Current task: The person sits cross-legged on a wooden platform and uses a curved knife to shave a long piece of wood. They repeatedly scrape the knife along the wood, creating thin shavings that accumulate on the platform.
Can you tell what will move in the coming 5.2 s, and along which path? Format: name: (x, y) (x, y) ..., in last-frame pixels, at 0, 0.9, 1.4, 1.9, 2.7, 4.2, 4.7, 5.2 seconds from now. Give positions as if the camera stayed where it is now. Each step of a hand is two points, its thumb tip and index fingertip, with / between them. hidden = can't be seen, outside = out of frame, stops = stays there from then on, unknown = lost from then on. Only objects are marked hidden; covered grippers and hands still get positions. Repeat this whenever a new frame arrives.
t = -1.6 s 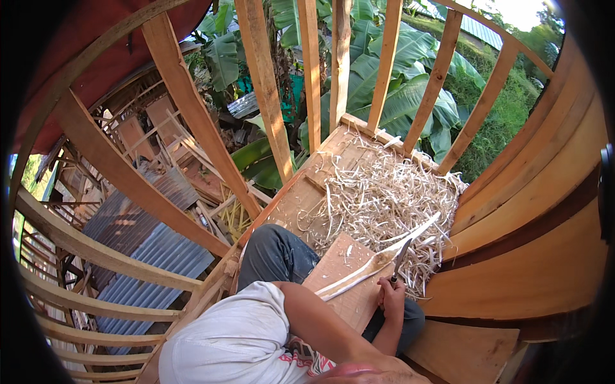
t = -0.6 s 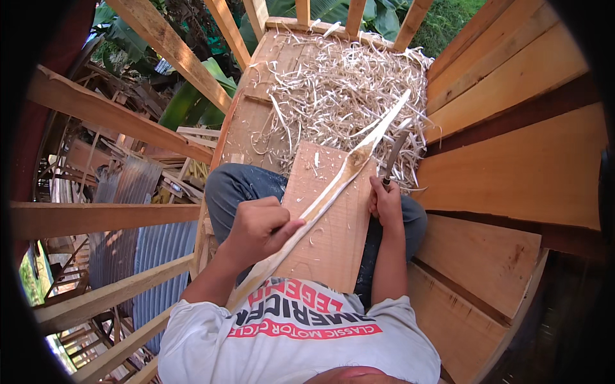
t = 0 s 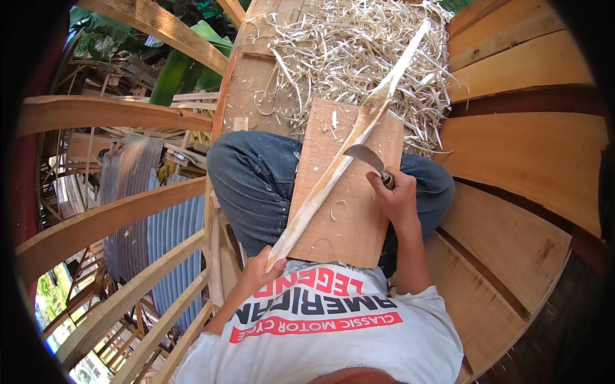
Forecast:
curved knife: (375, 163) (360, 141) (455, 70) (369, 124) (368, 132) hidden (410, 101) (427, 101)
long pale wooden stick: (341, 161) (329, 157) (344, 146) (333, 152) (330, 156) (306, 139) (297, 140) (320, 147)
left hand: (284, 260)/(275, 257) (284, 248)/(278, 241) (287, 245)/(279, 246) (287, 244)/(281, 241) (289, 246)/(282, 244) (288, 251)/(283, 242) (282, 255)/(276, 238) (288, 271)/(277, 256)
right hand: (367, 174)/(385, 186) (358, 151)/(389, 160) (442, 82)/(458, 110) (382, 133)/(390, 141) (387, 136)/(396, 143) (390, 111)/(399, 133) (395, 111)/(400, 127) (410, 111)/(411, 123)

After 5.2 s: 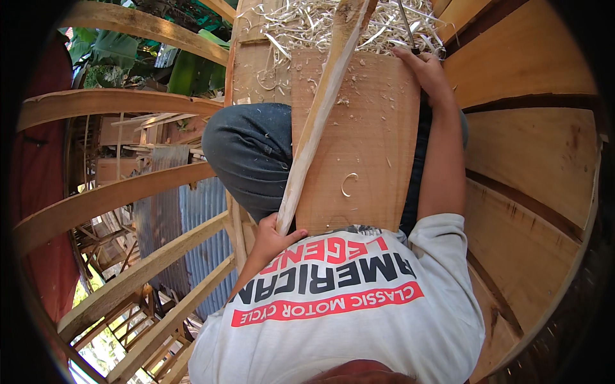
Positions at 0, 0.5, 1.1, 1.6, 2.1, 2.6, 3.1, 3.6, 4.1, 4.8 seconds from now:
curved knife: (410, 38) (413, 37) (374, 94) (357, 82) (374, 36) (364, 61) (363, 70) (376, 34) (364, 60) (407, 40)
long pale wooden stick: (322, 104) (323, 100) (332, 109) (338, 117) (346, 102) (343, 110) (341, 114) (338, 102) (336, 107) (349, 104)
left hand: (305, 231)/(294, 218) (287, 204)/(284, 204) (300, 207)/(298, 207) (303, 208)/(303, 209) (303, 204)/(302, 214) (298, 203)/(298, 218) stops
right hand: (395, 49)/(404, 65) (400, 46)/(415, 72) (372, 100)/(406, 113) (357, 87)/(397, 94) (370, 46)/(413, 58) (367, 59)/(405, 71) (360, 77)/(398, 83) (371, 38)/(411, 51) (365, 64)/(404, 71) (406, 44)/(437, 69)

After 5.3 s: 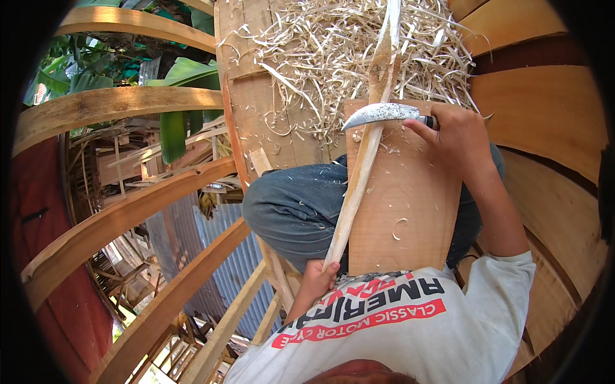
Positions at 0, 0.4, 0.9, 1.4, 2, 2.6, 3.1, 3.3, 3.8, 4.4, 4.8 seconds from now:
curved knife: (400, 112) (401, 117) (396, 87) (457, 24) (406, 91) (469, 80) (465, 126) (426, 151) (369, 200) (386, 152) (388, 155)
long pale wooden stick: (369, 146) (367, 149) (359, 136) (370, 136) (367, 138) (379, 147) (369, 146) (364, 150) (360, 154) (359, 163) (362, 164)
left hand: (336, 261)/(334, 278) (336, 262)/(334, 278) (336, 258)/(334, 277) (337, 258)/(336, 276) (343, 258)/(344, 266) (346, 260)/(345, 268) (344, 260)/(336, 275) (341, 258)/(332, 274) (339, 253)/(334, 271) stops
right hand: (406, 127)/(439, 127) (406, 127)/(443, 129) (398, 97)/(441, 97) (455, 36)/(483, 68) (405, 101)/(449, 106) (462, 92)/(484, 118) (468, 146)/(474, 157) (434, 171)/(448, 174) (385, 209)/(405, 204) (402, 169)/(421, 172) (400, 172)/(420, 173)

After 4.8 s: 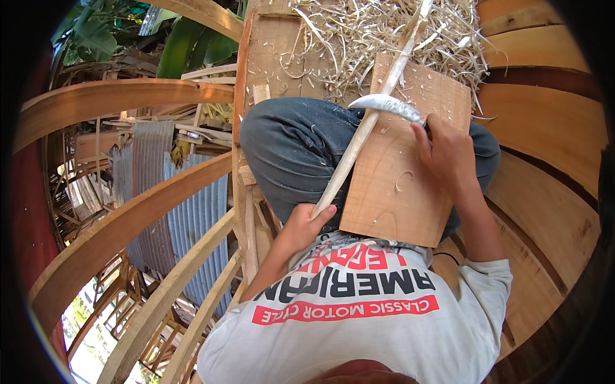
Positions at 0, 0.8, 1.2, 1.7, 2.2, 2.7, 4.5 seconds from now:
curved knife: (404, 110) (388, 116) (453, 71) (476, 81) (480, 97) (394, 131) (379, 107)
long pale wooden stick: (372, 117) (369, 124) (378, 125) (381, 119) (344, 116) (355, 112) (354, 121)
flat rectangular wooden board: (408, 152) (408, 152) (408, 152) (397, 152) (393, 156) (394, 151) (394, 151)
left hand: (333, 205)/(320, 225) (332, 207)/(318, 228) (343, 221)/(334, 223) (338, 239)/(329, 222) (323, 230)/(317, 226) (321, 218)/(313, 229) (312, 208)/(304, 231)
right hand: (412, 129)/(430, 136) (410, 122)/(426, 132) (454, 88)/(465, 105) (453, 92)/(457, 88) (464, 95)/(457, 103) (402, 144)/(423, 153) (390, 99)/(418, 107)

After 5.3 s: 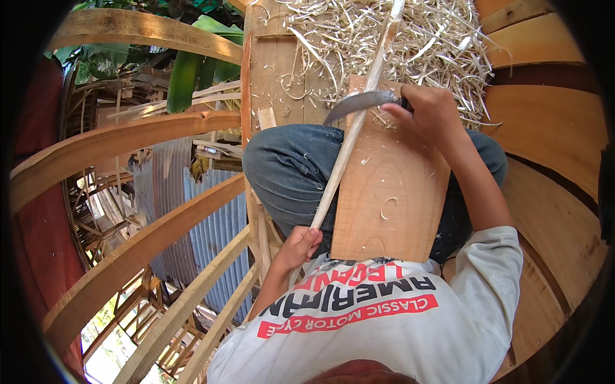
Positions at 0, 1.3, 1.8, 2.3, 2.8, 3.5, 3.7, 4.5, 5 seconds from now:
curved knife: (379, 98) (399, 48) (392, 45) (402, 59) (408, 58) (472, 38) (467, 36) (396, 120) (421, 145)
long pale wooden stick: (357, 123) (355, 113) (355, 111) (362, 108) (356, 106) (353, 112) (348, 125) (360, 126) (403, 122)
left hand: (315, 225)/(312, 246) (315, 220)/(317, 244) (318, 215)/(317, 241) (314, 221)/(312, 245) (310, 219)/(310, 244) (311, 218)/(309, 241) (316, 227)/(308, 242) (356, 227)/(354, 226) (385, 237)/(376, 231)
right hand: (386, 94)/(419, 98) (403, 61)/(433, 73) (396, 57)/(424, 70) (424, 89)/(418, 90) (427, 85)/(417, 87) (467, 52)/(460, 54) (467, 57)/(460, 58) (402, 137)/(422, 138) (417, 161)/(453, 154)

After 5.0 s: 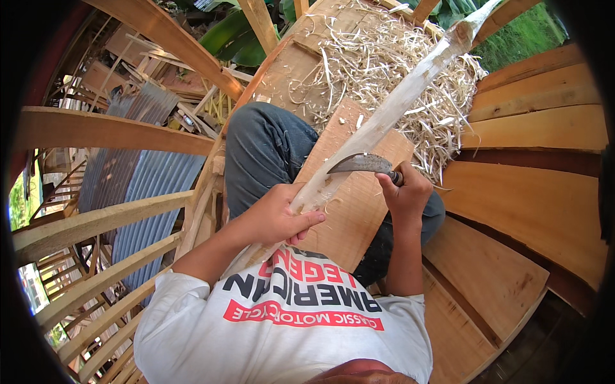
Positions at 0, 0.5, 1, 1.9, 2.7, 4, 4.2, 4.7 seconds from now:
curved knife: (377, 164) (469, 127) (383, 168) (397, 168) (445, 137) (431, 145) (457, 137) (497, 107)
long pale wooden stick: (372, 132) (401, 161) (377, 144) (381, 147) (388, 158) (377, 149) (390, 149) (398, 148)
left hand: (323, 217)/(316, 213) (329, 239)/(336, 222) (320, 226)/(313, 222) (306, 241)/(304, 233) (307, 244)/(303, 239) (304, 238)/(306, 227) (307, 240)/(307, 230) (311, 239)/(313, 231)
right hand: (370, 174)/(401, 182) (460, 136)/(452, 155) (375, 175)/(398, 190) (384, 172)/(407, 189) (443, 141)/(453, 165) (425, 149)/(448, 176) (448, 139)/(463, 165) (488, 113)/(491, 147)

